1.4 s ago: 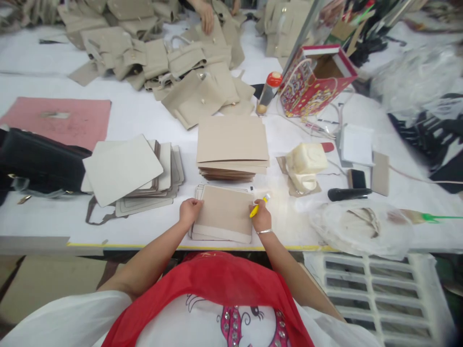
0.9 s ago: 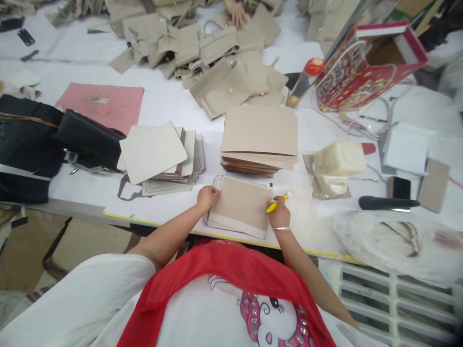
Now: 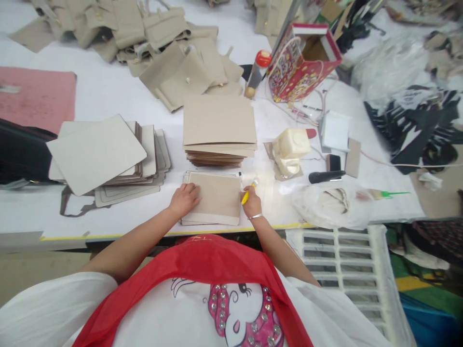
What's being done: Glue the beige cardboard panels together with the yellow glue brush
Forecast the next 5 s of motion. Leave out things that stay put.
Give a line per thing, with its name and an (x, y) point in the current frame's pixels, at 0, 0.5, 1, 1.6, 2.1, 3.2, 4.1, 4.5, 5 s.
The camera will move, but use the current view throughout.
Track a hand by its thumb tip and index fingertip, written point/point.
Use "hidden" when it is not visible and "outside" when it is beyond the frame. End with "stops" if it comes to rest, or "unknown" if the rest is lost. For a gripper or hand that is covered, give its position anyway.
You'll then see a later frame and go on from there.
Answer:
yellow glue brush: (247, 194) (242, 200) (244, 198) (241, 201) (241, 201) (241, 198) (237, 196) (238, 196) (244, 193)
left hand: (200, 199)/(200, 189) (190, 202)/(187, 192) (190, 203)/(188, 192) (190, 204)/(187, 193) (190, 204)/(187, 193) (190, 204)/(186, 193) (189, 203)/(186, 192) (189, 203)/(186, 192) (184, 196)/(184, 188)
right hand: (243, 193)/(244, 190) (240, 200)/(240, 195) (239, 198)/(241, 194) (239, 201)/(239, 198) (239, 204)/(239, 197) (234, 195)/(239, 193) (233, 196)/(236, 193) (233, 197)/(236, 194) (233, 196)/(240, 189)

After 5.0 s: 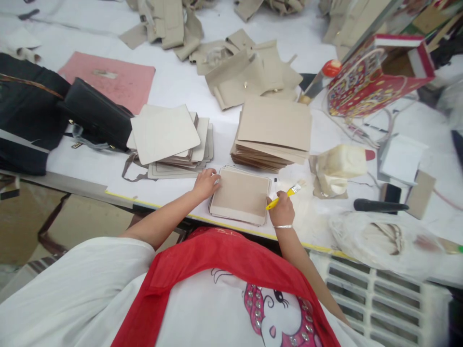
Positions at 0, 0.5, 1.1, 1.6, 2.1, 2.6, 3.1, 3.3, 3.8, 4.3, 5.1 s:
yellow glue brush: (281, 198) (247, 175) (288, 193) (305, 223) (313, 218) (328, 217) (303, 216) (292, 208) (278, 188) (274, 181) (276, 183)
translucent white strip: hidden hidden hidden hidden hidden hidden (279, 209) (259, 201) (249, 180) (245, 174) (247, 175)
left hand: (221, 186)/(222, 179) (237, 207)/(243, 196) (238, 207)/(243, 198) (240, 206)/(245, 198) (276, 218)/(274, 220) (302, 224)/(292, 226) (272, 187)/(269, 191) (247, 192)/(242, 195) (229, 175)/(224, 181) stops
right hand: (269, 198)/(277, 193) (244, 172)/(242, 174) (285, 189)/(282, 188) (299, 221)/(304, 217) (306, 214)/(313, 212) (322, 216)/(321, 211) (289, 217)/(294, 209) (281, 212)/(285, 205) (271, 185)/(275, 182) (265, 178)/(271, 177) (268, 181)/(273, 178)

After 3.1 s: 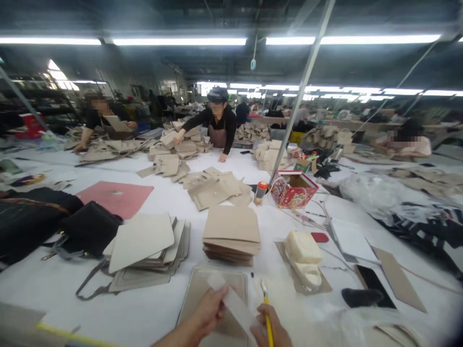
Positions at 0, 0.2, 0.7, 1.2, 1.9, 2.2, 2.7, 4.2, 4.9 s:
yellow glue brush: (268, 316) (256, 306) (243, 280) (241, 272) (243, 274) (242, 277) (255, 286) hidden (235, 200)
translucent white strip: (237, 307) (219, 300) (213, 273) (212, 267) (214, 268) (214, 269) (211, 267) hidden hidden
left hand: (228, 279)/(230, 285) (208, 289)/(206, 295) (195, 270)/(190, 278) (194, 266)/(190, 275) (197, 268)/(190, 277) (197, 268)/(190, 276) (187, 267)/(186, 266) (234, 285)/(239, 268) (231, 245)/(235, 238)
right hand: (254, 319)/(257, 306) (245, 313)/(249, 302) (236, 278)/(241, 273) (232, 270)/(239, 267) (235, 272)/(240, 269) (235, 273)/(240, 268) (244, 285)/(253, 278) unknown

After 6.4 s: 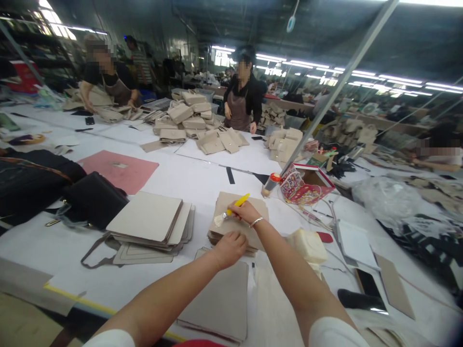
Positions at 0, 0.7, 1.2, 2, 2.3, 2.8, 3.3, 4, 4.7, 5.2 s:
yellow glue brush: (233, 208) (286, 216) (311, 287) (281, 301) (263, 307) (246, 284) (249, 284) (248, 284) (247, 280) (227, 266)
beige cardboard panel: (240, 217) (240, 217) (240, 215) (235, 270) (220, 298) (213, 281) (214, 282) (214, 281) (216, 280) (215, 284)
left hand: (243, 247)/(247, 243) (241, 248)/(249, 245) (243, 240)/(247, 239) (197, 265)/(198, 259) (187, 295)/(185, 299) (186, 283)/(184, 288) (186, 282)/(184, 288) (187, 284)/(184, 288) (184, 283)/(181, 285) (211, 301)/(215, 287)
right hand: (229, 205)/(231, 209) (280, 215)/(277, 214) (302, 282)/(297, 267) (269, 293)/(273, 288) (253, 301)/(257, 296) (240, 281)/(243, 278) (240, 280)/(246, 276) (242, 282)/(246, 279) (239, 281)/(246, 277) (228, 259)/(223, 261)

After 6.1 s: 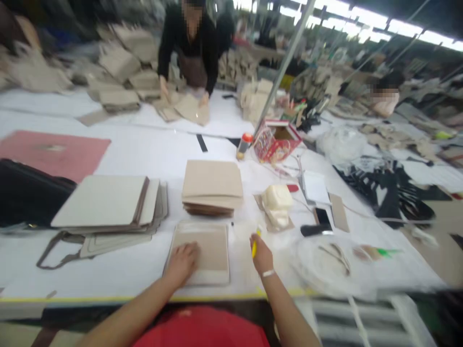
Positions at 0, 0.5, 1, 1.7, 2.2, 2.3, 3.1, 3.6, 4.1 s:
yellow glue brush: (255, 245) hidden hidden (233, 239) (227, 230) (226, 230) (227, 229) (244, 236) (250, 242)
translucent white strip: hidden hidden (220, 260) (200, 244) (199, 229) stops

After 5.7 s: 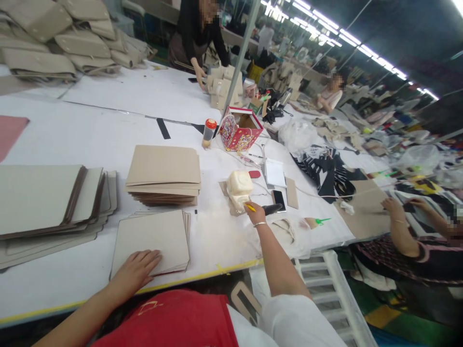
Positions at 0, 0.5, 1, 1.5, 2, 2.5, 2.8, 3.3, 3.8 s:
yellow glue brush: hidden (262, 212) (217, 190) (145, 154) (177, 147) (207, 176) (227, 193) (211, 207) (200, 216)
beige cardboard panel: (164, 165) (164, 165) (164, 165) (164, 165) (164, 165) (164, 165) (162, 171) (143, 149) (146, 194)
left hand: (149, 271)/(161, 259) (160, 240)/(166, 230) (168, 189)/(168, 182) (162, 194)/(166, 190) (165, 189)/(167, 184) (166, 191)/(165, 186) (162, 191)/(166, 190) (113, 173)/(112, 171) (118, 227)/(120, 216)

